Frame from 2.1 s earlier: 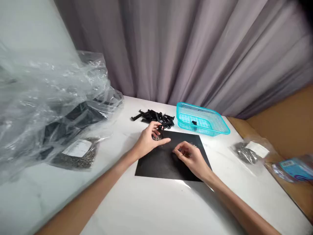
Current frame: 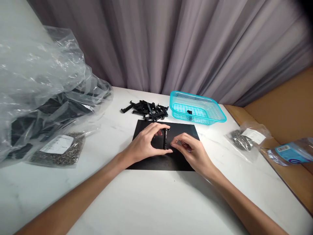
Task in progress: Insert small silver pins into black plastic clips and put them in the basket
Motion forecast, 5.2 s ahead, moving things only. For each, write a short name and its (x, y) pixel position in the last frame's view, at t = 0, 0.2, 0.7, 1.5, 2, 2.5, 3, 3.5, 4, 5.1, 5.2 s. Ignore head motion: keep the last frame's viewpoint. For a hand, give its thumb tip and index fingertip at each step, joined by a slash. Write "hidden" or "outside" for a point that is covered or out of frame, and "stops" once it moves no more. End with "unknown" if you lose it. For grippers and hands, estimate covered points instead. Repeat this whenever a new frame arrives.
black plastic clip: (165, 139) (165, 139) (165, 140) (167, 146) (167, 141) stops
thin metal tool with flat tip: (178, 144) (178, 144) (178, 151) (182, 150) (187, 144) (184, 143) (180, 144) (180, 145) (180, 147) (182, 146) (182, 146)
left hand: (171, 151)/(171, 129) (170, 150)/(171, 129) (166, 147)/(172, 131) (168, 152)/(174, 137) (174, 157)/(168, 130) (173, 154)/(165, 130) (172, 153)/(167, 131) (172, 154)/(166, 132) (170, 154)/(167, 133) stops
right hand: (174, 143)/(172, 146) (174, 144)/(173, 147) (171, 149)/(167, 152) (168, 154)/(170, 155) (191, 133)/(182, 143) (183, 141)/(181, 144) (178, 144)/(176, 146) (177, 146)/(175, 148) (177, 147)/(174, 149) (181, 146)/(177, 149) (180, 146)/(178, 149)

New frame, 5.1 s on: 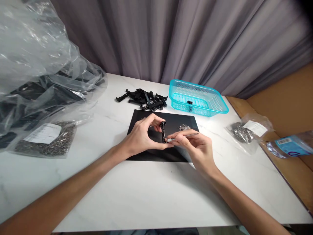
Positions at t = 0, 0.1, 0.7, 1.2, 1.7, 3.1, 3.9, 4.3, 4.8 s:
right hand: (178, 137)/(175, 140) (178, 138)/(175, 140) (176, 141)/(174, 140) (172, 145)/(171, 144) (173, 147)/(172, 146) (172, 145)/(169, 145) stops

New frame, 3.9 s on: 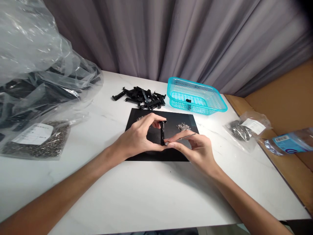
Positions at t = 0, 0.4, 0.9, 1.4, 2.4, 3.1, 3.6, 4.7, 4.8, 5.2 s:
black plastic clip: (162, 133) (162, 132) (161, 133) (161, 134) (161, 134) (149, 112) hidden (181, 93) stops
black plastic clip: hidden hidden hidden hidden hidden hidden hidden (145, 102) (146, 115) (157, 123)
thin metal tool with flat tip: (179, 139) (178, 139) (178, 140) (178, 143) (181, 137) (169, 150) (171, 143) (175, 138) (177, 137) (182, 136)
left hand: (166, 143)/(166, 123) (164, 144)/(164, 122) (164, 144)/(164, 123) (163, 145)/(163, 125) (168, 148)/(164, 124) (156, 119)/(151, 101) (176, 91)/(174, 78) (147, 99)/(144, 102) (150, 108)/(149, 109) (163, 128)/(162, 113)
right hand: (170, 144)/(169, 143) (170, 144)/(169, 143) (168, 145)/(168, 143) (168, 147)/(166, 146) (177, 135)/(172, 140) (167, 143)/(158, 141) (172, 134)/(163, 136) (172, 133)/(169, 136) stops

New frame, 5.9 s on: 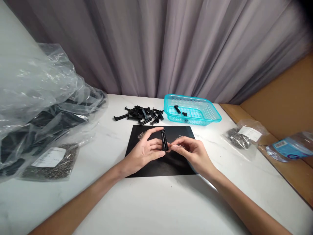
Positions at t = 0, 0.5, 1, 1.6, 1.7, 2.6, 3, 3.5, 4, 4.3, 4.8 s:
black plastic clip: (164, 140) (159, 144) (159, 146) (162, 150) (163, 150) (163, 147) (163, 147) (163, 147) (165, 150) stops
thin metal tool with flat tip: (180, 146) (179, 147) (179, 146) (179, 148) (178, 149) (176, 152) (176, 153) (176, 155) stops
left hand: (166, 154)/(163, 130) (169, 151)/(165, 133) (157, 135)/(164, 133) (168, 158)/(164, 152) (167, 154)/(163, 152) (166, 156)/(168, 135) (166, 158)/(168, 137) (163, 159)/(167, 136) (165, 160)/(168, 138) (163, 162)/(168, 140) (162, 159)/(166, 140)
right hand: (172, 147)/(171, 148) (172, 147)/(172, 149) (172, 147)/(172, 148) (169, 148)/(170, 150) (169, 150)/(168, 151) (167, 154)/(166, 155) (168, 154)/(166, 156) (168, 157)/(166, 160) (168, 158)/(166, 161) (168, 162)/(166, 165) (164, 160)/(168, 161)

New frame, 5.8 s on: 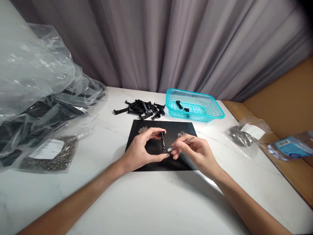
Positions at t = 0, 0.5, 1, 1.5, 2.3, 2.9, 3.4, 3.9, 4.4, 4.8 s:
thin metal tool with flat tip: (179, 145) (178, 147) (198, 135) (184, 143) (186, 149) (182, 147) (187, 146) (189, 142) (184, 139) (182, 141)
small silver pin: hidden hidden hidden hidden hidden hidden hidden hidden (178, 138) (170, 145)
left hand: (167, 155)/(166, 132) (167, 158)/(166, 135) (167, 158)/(166, 135) (166, 156)/(166, 132) (162, 152)/(166, 131) (161, 150)/(168, 131) (161, 148)/(169, 131) (159, 150)/(172, 143) (168, 151)/(169, 136) (171, 152)/(170, 147)
right hand: (176, 143)/(173, 149) (174, 149)/(171, 153) (192, 132)/(184, 139) (180, 144)/(174, 149) (181, 151)/(175, 154) (184, 145)/(175, 141) (186, 139)/(181, 138) (192, 138)/(185, 139) (181, 138)/(180, 137) (173, 143)/(176, 138)

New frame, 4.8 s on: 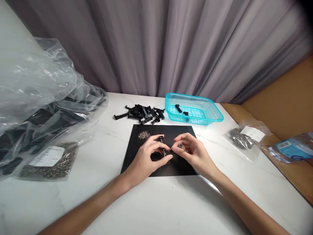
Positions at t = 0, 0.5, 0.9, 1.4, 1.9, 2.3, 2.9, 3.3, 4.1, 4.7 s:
black plastic clip: (162, 146) (160, 146) (161, 148) (162, 150) (165, 149) (168, 152) (170, 156) (170, 157) (170, 157) (164, 146)
thin metal tool with flat tip: (182, 146) (181, 149) (183, 147) (181, 149) (183, 148) (185, 149) (181, 156) (180, 154) (181, 155) (181, 152)
left hand: (171, 157)/(171, 152) (166, 153)/(167, 156) (166, 157)/(166, 153) (170, 157)/(167, 142) (173, 162)/(166, 140) (175, 168)/(170, 141) (175, 171)/(174, 144) (174, 169)/(175, 146) (177, 172)/(173, 145) (170, 159)/(165, 136)
right hand: (173, 147)/(176, 142) (174, 150)/(175, 143) (180, 146)/(175, 146) (178, 149)/(173, 151) (177, 149)/(175, 150) (180, 145)/(175, 139) (178, 149)/(176, 138) (177, 148)/(174, 139) (181, 150)/(176, 138) (178, 154)/(175, 155)

